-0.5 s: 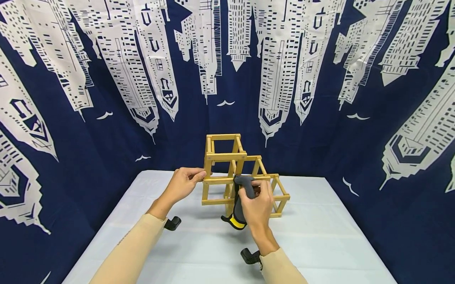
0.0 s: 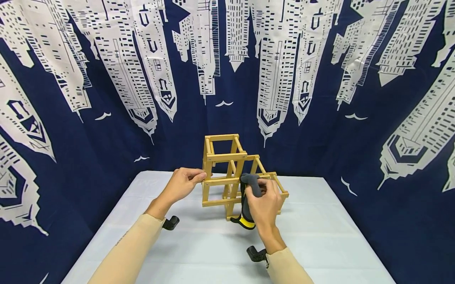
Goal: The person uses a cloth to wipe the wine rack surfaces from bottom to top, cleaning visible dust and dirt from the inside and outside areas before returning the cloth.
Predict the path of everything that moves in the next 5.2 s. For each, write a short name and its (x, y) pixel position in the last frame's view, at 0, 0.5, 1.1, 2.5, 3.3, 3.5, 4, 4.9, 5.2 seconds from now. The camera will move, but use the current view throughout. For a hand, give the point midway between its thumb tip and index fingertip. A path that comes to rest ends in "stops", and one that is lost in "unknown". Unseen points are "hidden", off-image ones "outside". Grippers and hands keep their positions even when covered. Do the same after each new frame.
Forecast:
gray and yellow cloth: (248, 200) (208, 203) (236, 194) (241, 183) (215, 182) (211, 178) (212, 183) (215, 180) (213, 178)
left hand: (211, 174) (212, 175) (213, 172) (211, 167) (212, 155) stops
right hand: (258, 184) (217, 190) (242, 189) (247, 179) (221, 174) (218, 169) (217, 176) (223, 170) (221, 166)

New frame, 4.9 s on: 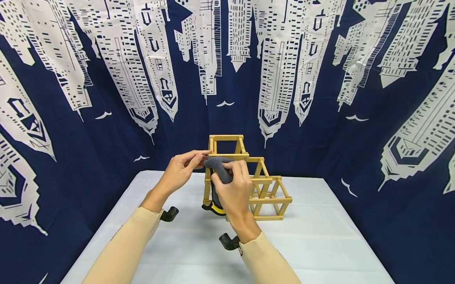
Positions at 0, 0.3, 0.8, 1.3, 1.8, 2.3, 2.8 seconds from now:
gray and yellow cloth: (217, 181) (215, 178) (226, 178) (249, 176) (251, 157) (249, 163) (252, 195)
right hand: (225, 170) (223, 166) (236, 164) (262, 162) (254, 156) (244, 167) (257, 193)

